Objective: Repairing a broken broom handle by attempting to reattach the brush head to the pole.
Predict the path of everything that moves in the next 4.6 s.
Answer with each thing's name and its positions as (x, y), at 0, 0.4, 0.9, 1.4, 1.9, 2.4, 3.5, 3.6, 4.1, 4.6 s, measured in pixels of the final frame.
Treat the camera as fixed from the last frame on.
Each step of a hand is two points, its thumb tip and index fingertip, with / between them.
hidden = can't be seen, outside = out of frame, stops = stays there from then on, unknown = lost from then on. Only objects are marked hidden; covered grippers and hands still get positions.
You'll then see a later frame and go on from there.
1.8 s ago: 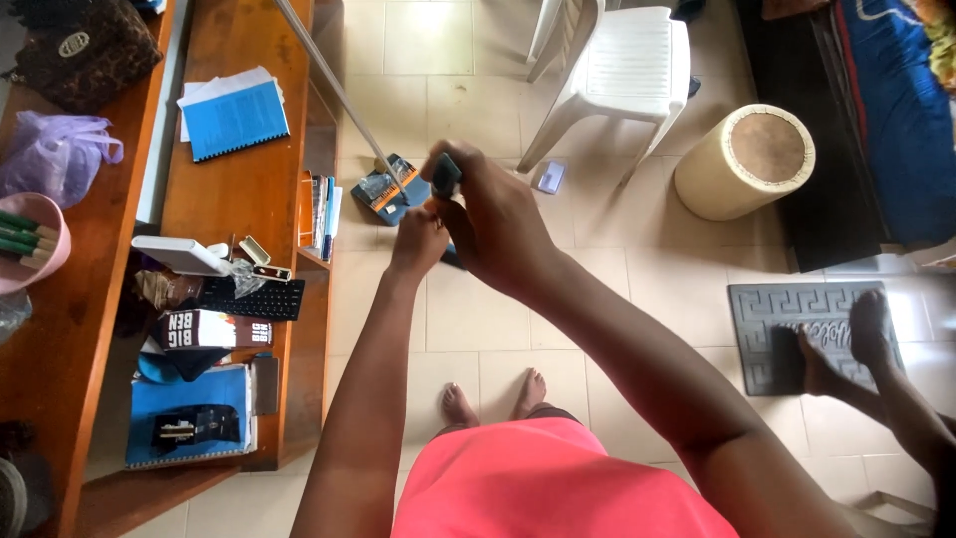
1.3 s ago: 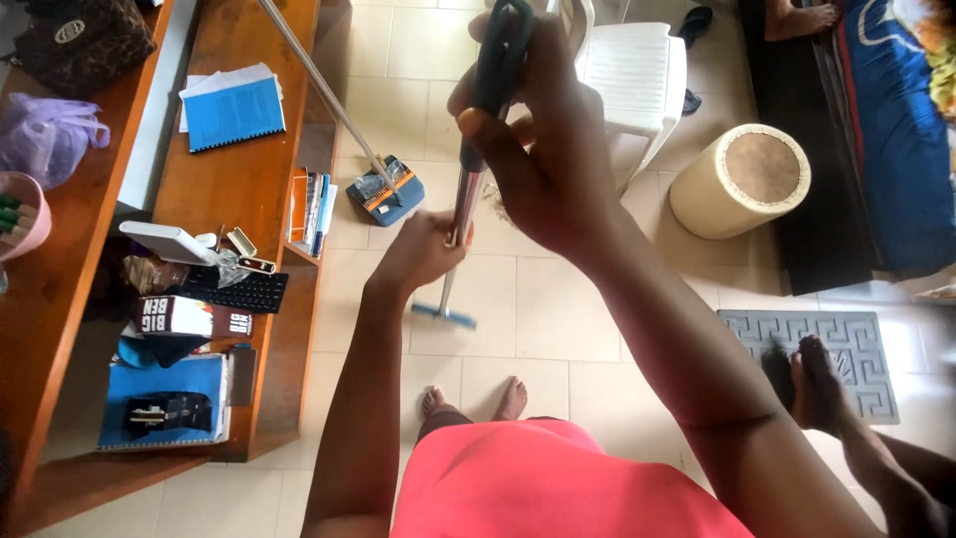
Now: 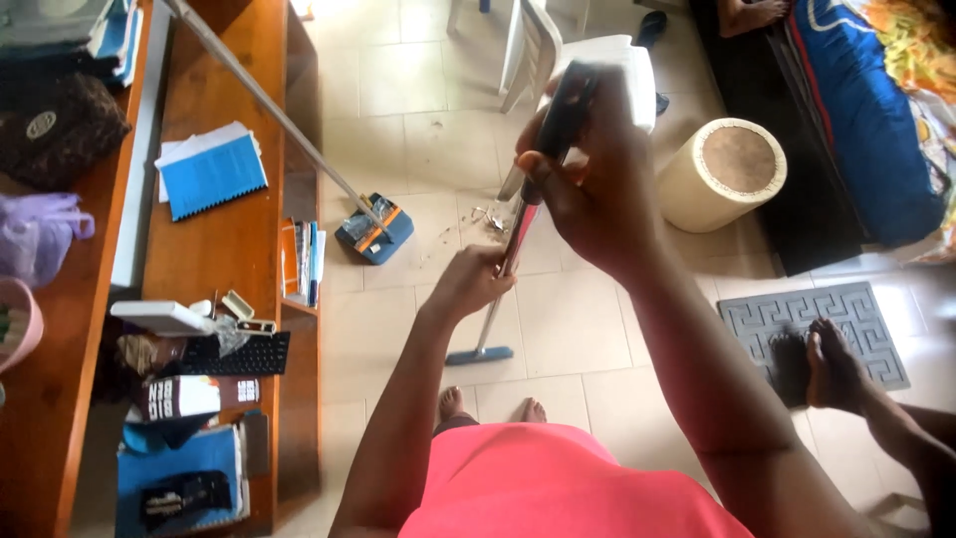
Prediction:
broom with metal pole and blue head: (515, 239) (478, 211) (462, 202) (500, 195) (628, 201) (736, 232) (887, 196) (892, 194) (947, 157) outside
left hand: (513, 280)/(509, 270) (480, 238)/(493, 209) (475, 219)/(480, 205) (495, 209)/(503, 198) (609, 213)/(624, 200) (713, 239)/(723, 221) (846, 211)/(852, 208) (854, 206)/(861, 204) (896, 184)/(912, 173) (928, 181)/(945, 167)
right hand: (521, 146)/(551, 89) (472, 168)/(493, 138) (446, 177)/(474, 135) (489, 227)/(521, 179) (636, 211)/(651, 177) (753, 234)/(768, 214) (922, 168)/(951, 157) (926, 165)/(951, 156) outside outside

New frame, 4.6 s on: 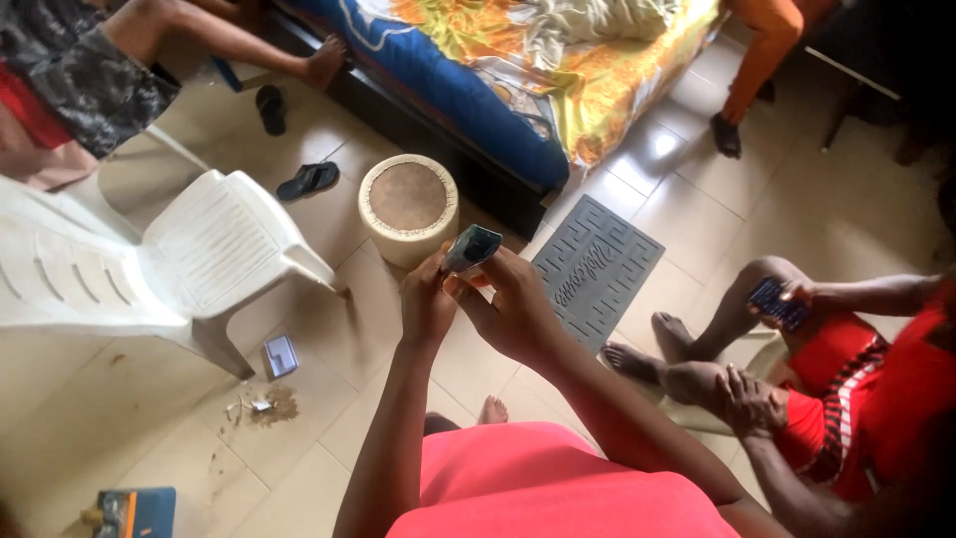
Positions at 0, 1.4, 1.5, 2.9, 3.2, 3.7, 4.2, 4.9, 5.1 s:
broom with metal pole and blue head: (457, 263) (428, 248) (427, 246) (413, 205) (411, 207) (409, 214) (402, 237) (453, 266) (492, 282)
left hand: (461, 265)/(460, 249) (437, 269)/(427, 248) (435, 269)/(426, 249) (421, 242)/(417, 233) (427, 247)/(411, 226) (422, 239)/(411, 224) (415, 254)/(411, 241) (463, 277)/(456, 264) (503, 294)/(488, 288)
right hand: (452, 284)/(448, 259) (419, 247)/(411, 229) (417, 243)/(409, 225) (394, 163)/(390, 128) (392, 172)/(386, 145) (387, 197)/(383, 158) (372, 228)/(375, 195) (444, 226)/(458, 212) (491, 243)/(512, 221)

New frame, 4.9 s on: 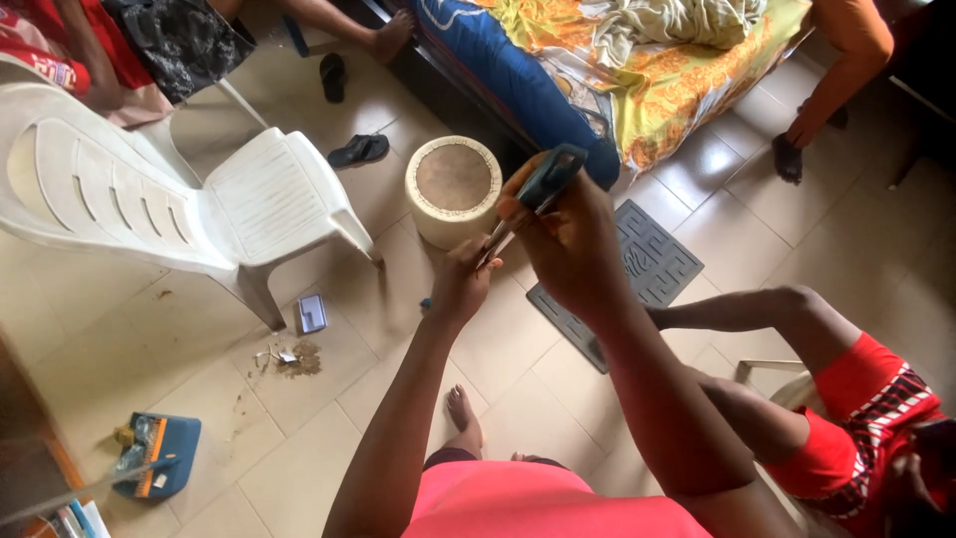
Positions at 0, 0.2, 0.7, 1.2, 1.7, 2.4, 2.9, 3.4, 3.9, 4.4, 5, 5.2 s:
broom with metal pole and blue head: (496, 244) (532, 264) (601, 328) (549, 313) (547, 276) (500, 257) (504, 215) (557, 176) (572, 160) (558, 151) (581, 132) (564, 154)
left hand: (498, 259)/(494, 245) (534, 280)/(522, 272) (595, 346)/(587, 343) (526, 315)/(519, 308) (530, 293)/(529, 276) (499, 270)/(500, 248) (495, 243)/(488, 228) (573, 209)/(570, 199) (575, 187)/(565, 160) (566, 167)/(546, 138) (553, 178)/(550, 176) (547, 196)/(545, 192)
right hand: (504, 201)/(518, 190) (548, 222)/(570, 204) (617, 288)/(638, 252) (595, 309)/(615, 278) (581, 265)/(610, 213) (496, 222)/(511, 193) (543, 160)/(565, 118) (559, 133)/(568, 95) (596, 124)/(603, 93) (572, 126)/(565, 86) (632, 58)/(641, 6) (579, 93)/(577, 43)

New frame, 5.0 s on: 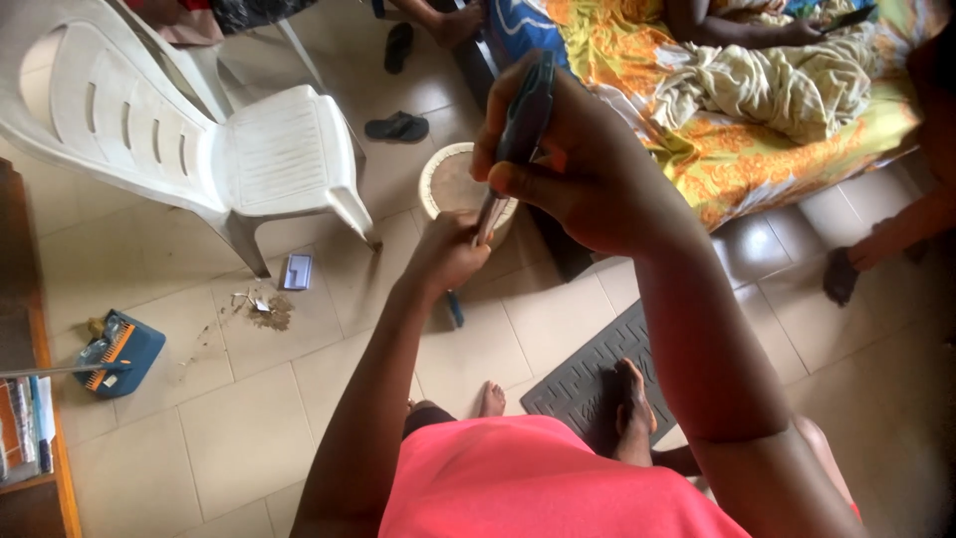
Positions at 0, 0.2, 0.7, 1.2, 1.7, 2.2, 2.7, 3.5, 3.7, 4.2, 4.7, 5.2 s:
broom with metal pole and blue head: (487, 218) (463, 233) (355, 229) (267, 229) (207, 267) (143, 274) (103, 297) (143, 279) (101, 288) (15, 380) outside outside
left hand: (485, 244)/(482, 240) (477, 258)/(476, 253) (392, 248)/(391, 254) (361, 253)/(350, 239) (329, 283)/(328, 282) (259, 261)/(265, 251) (279, 298)/(280, 301) (265, 263)/(263, 255) (245, 271)/(242, 261) (166, 331)/(177, 332) (87, 472)/(99, 471) outside
right hand: (489, 179)/(501, 131) (432, 193)/(435, 143) (341, 191)/(350, 155) (261, 181)/(285, 137) (159, 190)/(166, 131) (128, 243)/(134, 209) (32, 213)/(42, 155) (100, 223)/(130, 186) (46, 243)/(69, 192) (5, 360)/outside outside outside

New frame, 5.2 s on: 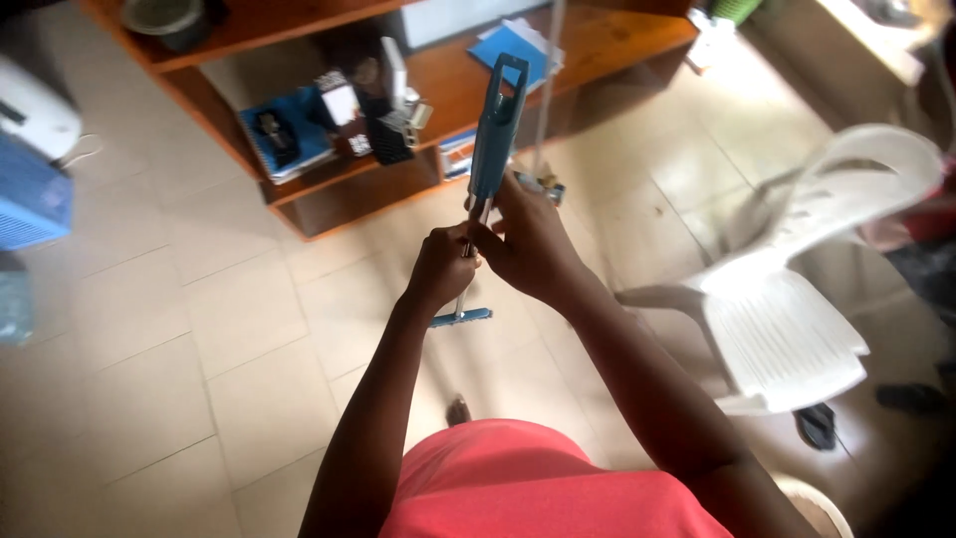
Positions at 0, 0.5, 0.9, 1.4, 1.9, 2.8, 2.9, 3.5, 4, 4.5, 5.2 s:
broom with metal pole and blue head: (474, 232) (373, 146) (355, 72) (299, 1) outside outside outside outside stops
left hand: (479, 254)/(487, 241) (384, 178)/(398, 179) (368, 118)/(380, 110) (333, 69)/(331, 58) (301, 62)/(303, 53) (294, 48)/(289, 54) (288, 31)/(286, 50) outside (397, 4)/outside (549, 131)/(571, 139) (680, 238)/(691, 257)
right hand: (470, 226)/(476, 189) (381, 175)/(382, 160) (359, 110)/(361, 97) (301, 27)/(313, 25) (271, 17)/(285, 16) (277, 20)/outside (277, 19)/outside outside (372, 13)/(409, 22) (517, 140)/(544, 141) (649, 234)/(674, 245)

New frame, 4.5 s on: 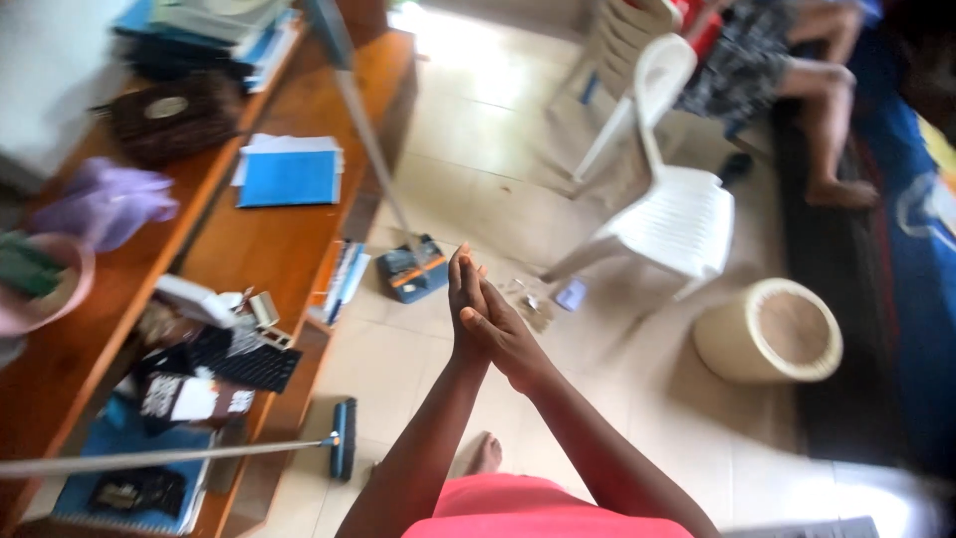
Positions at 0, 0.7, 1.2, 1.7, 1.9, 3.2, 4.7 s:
white plastic chair: (668, 194) (668, 194) (668, 194) (668, 194) (655, 178) (634, 188) (609, 268)
left hand: (463, 264)/(468, 244) (625, 242)/(626, 236) (642, 203)/(645, 210) (657, 172)/(660, 186) (643, 167)/(622, 172) (594, 199)/(587, 182) (543, 348)/(529, 343)
right hand: (466, 309)/(464, 274) (625, 271)/(625, 249) (651, 224)/(639, 216) (679, 185)/(660, 184) (682, 179)/(663, 183) (668, 204)/(658, 210) (639, 185)/(636, 173)

